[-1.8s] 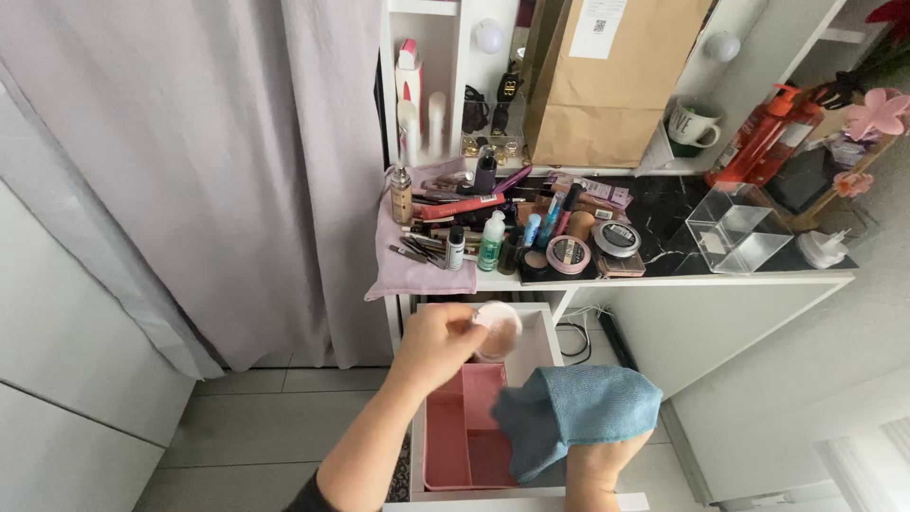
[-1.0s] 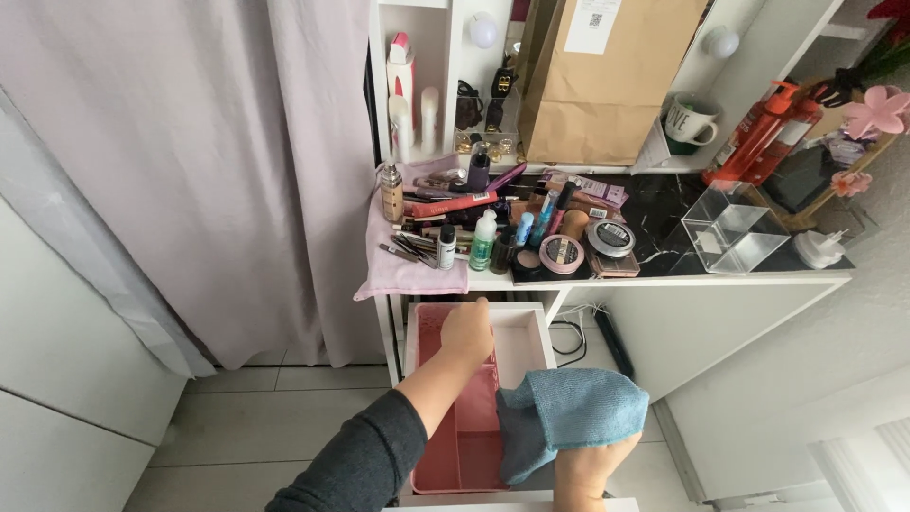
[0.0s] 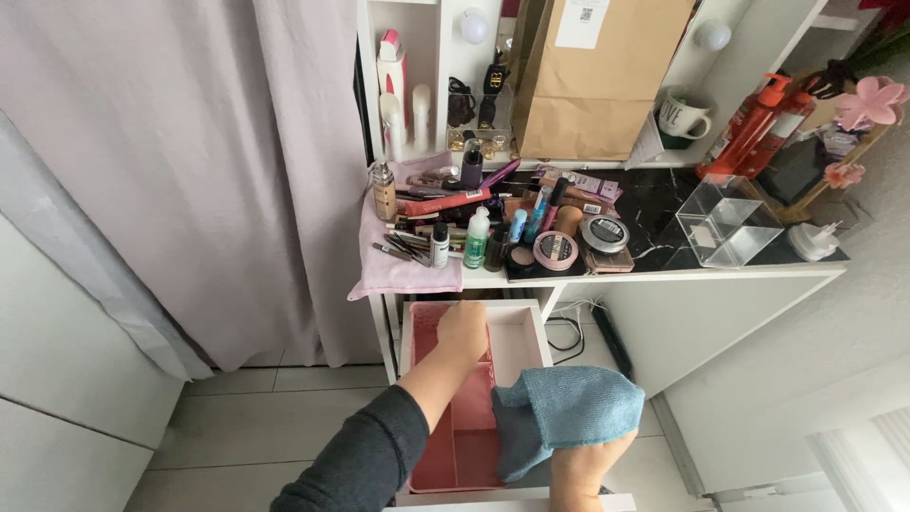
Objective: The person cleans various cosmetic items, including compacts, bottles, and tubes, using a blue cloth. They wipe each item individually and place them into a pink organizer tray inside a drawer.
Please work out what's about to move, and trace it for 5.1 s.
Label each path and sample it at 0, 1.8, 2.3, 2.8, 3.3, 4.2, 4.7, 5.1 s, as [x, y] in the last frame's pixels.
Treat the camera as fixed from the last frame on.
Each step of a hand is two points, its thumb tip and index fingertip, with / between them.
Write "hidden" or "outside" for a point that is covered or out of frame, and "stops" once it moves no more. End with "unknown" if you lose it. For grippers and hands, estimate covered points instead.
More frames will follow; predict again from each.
blue cloth: [562, 414] hidden [508, 399] [507, 398] [513, 397] [541, 407] [542, 404] [549, 422]
round black compact: [604, 233] [585, 266] [495, 353] [495, 355] [499, 355] [523, 358] [519, 373] [532, 374]
left hand: [474, 322]/[476, 321] [571, 245]/[584, 242] [491, 340]/[516, 362] [482, 335]/[514, 356] [486, 334]/[521, 359] [524, 365]/[530, 365] [522, 388]/[531, 353] [539, 400]/[535, 357]

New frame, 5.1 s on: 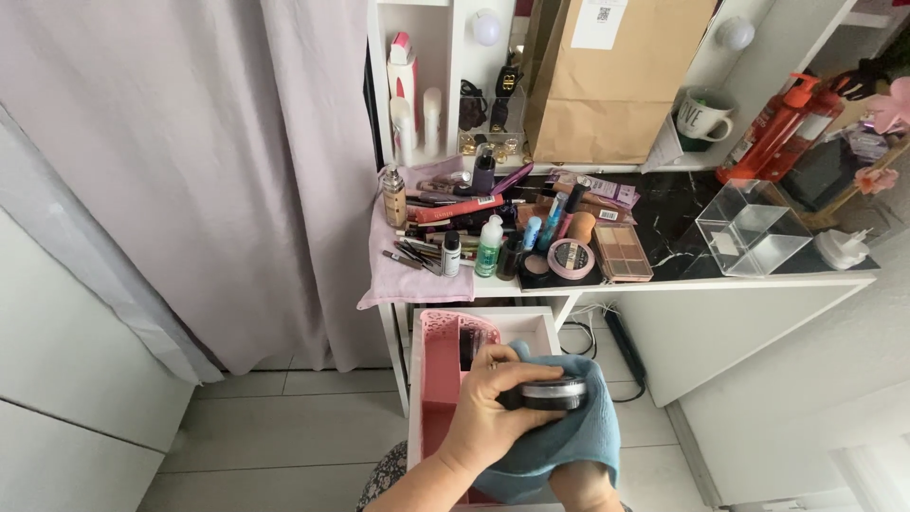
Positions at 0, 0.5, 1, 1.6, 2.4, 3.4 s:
blue cloth: [566, 438] [571, 420] [558, 425] [580, 430] stops
round black compact: [550, 393] [545, 392] [543, 369] [497, 343] hidden [498, 345]
left hand: [557, 420]/[554, 374] [547, 409]/[541, 376] [542, 384]/[535, 360] [501, 340]/[486, 322] [505, 339]/[495, 321] [510, 350]/[488, 325]
right hand: [586, 402]/[560, 383] [563, 404]/[570, 386] [563, 399]/[568, 384] [606, 407]/[607, 397] [601, 408]/[599, 402] [601, 414]/[599, 404]

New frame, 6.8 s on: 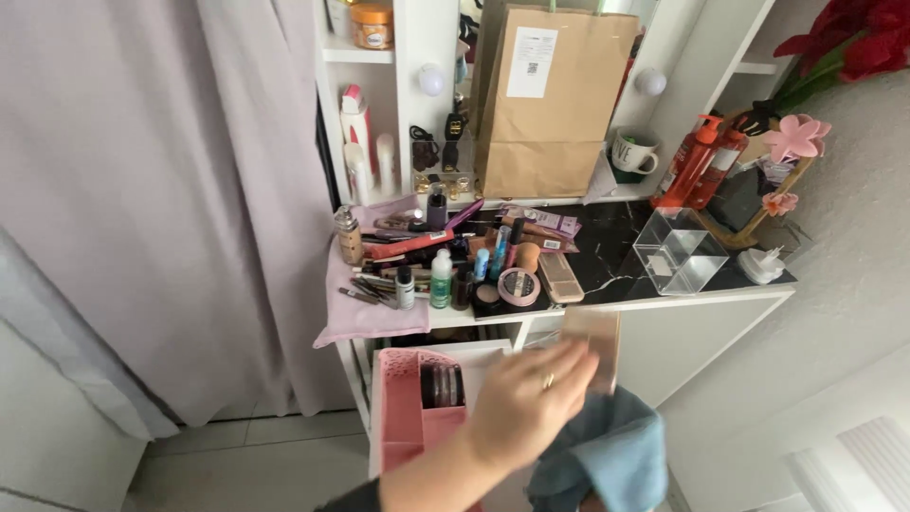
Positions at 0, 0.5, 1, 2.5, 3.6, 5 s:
blue cloth: hidden [558, 454] [481, 453] [517, 434] [533, 451] [549, 458]
beige rectangular makeup palette: [593, 350] [536, 383] [477, 393] [497, 388] [427, 434] [426, 432]
left hand: [581, 387]/[590, 357] [471, 381]/[493, 362] [443, 364]/[498, 372] [476, 394]/[505, 393] [438, 420]/[422, 394] [440, 411]/[429, 400]

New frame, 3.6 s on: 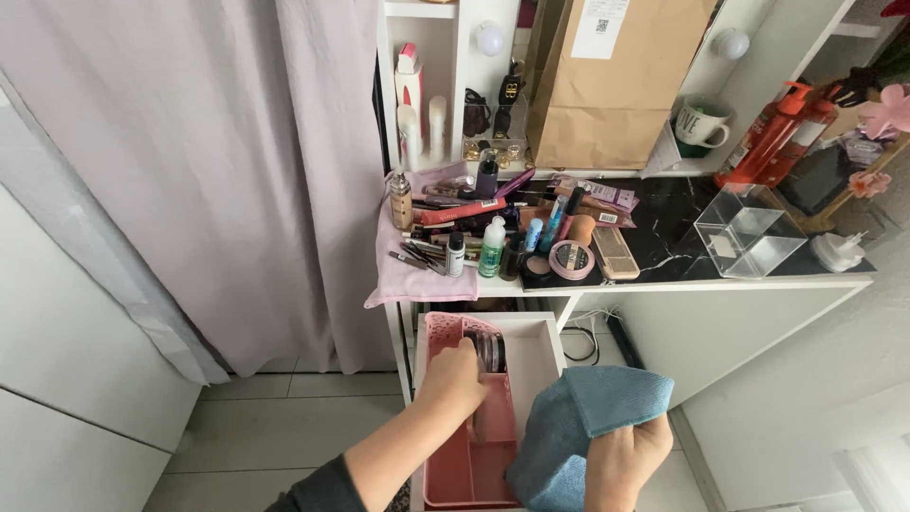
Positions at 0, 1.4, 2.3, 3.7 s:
blue cloth: [583, 424] [600, 433] [621, 431] [623, 432]
beige rectangular makeup palette: [473, 398] [471, 397] [442, 347] hidden
left hand: [483, 386]/[468, 360] [485, 378]/[474, 366] [454, 339]/[436, 310] [445, 351]/[449, 347]
right hand: [617, 389]/[612, 390] [638, 403]/[632, 401] [662, 402]/[651, 403] [659, 405]/[649, 408]

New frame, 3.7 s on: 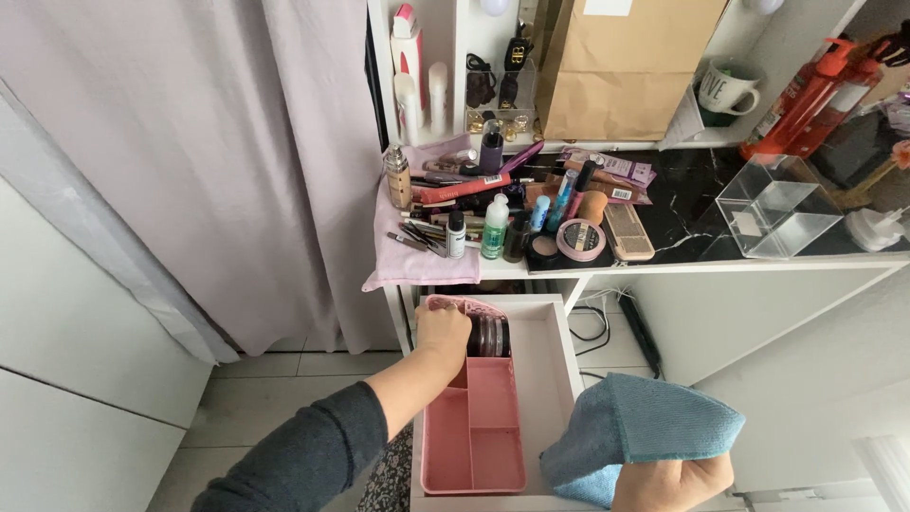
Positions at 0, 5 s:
blue cloth: [633, 432] [619, 409]
left hand: [447, 339]/[451, 335] [578, 421]/[568, 317]
right hand: [674, 404]/[662, 407] [636, 402]/[623, 385]

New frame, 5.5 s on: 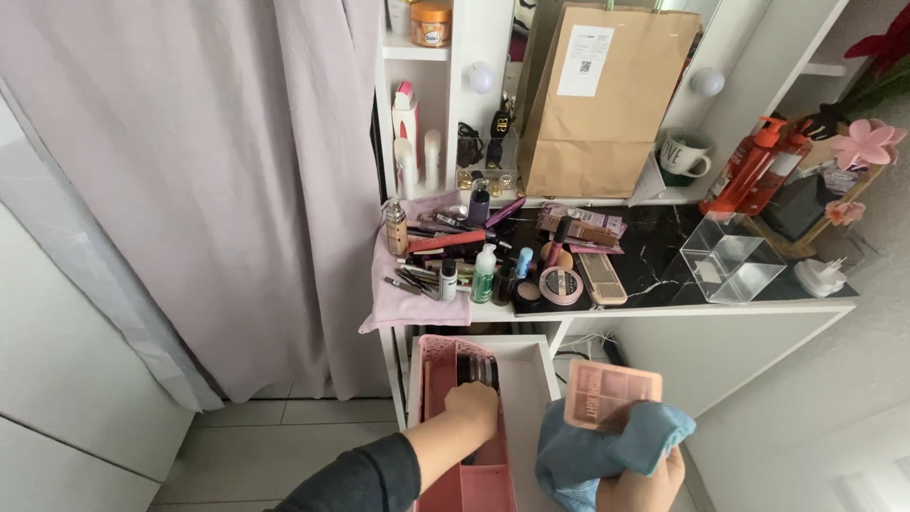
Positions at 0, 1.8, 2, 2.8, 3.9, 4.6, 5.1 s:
blue cloth: [609, 447] hidden hidden [491, 422] [551, 407] [532, 431] [543, 432]
pink square makeup palette: [611, 398] hidden hidden [510, 366] [516, 398] [517, 385] [445, 362]
teal blue mascara tube: hidden [529, 214] [500, 227] stops
left hand: [480, 421]/[480, 413] [521, 195]/[527, 191] [527, 265]/[534, 274] [477, 354]/[518, 350] [500, 361]/[522, 360] [501, 372]/[505, 361] [447, 362]/[437, 338]

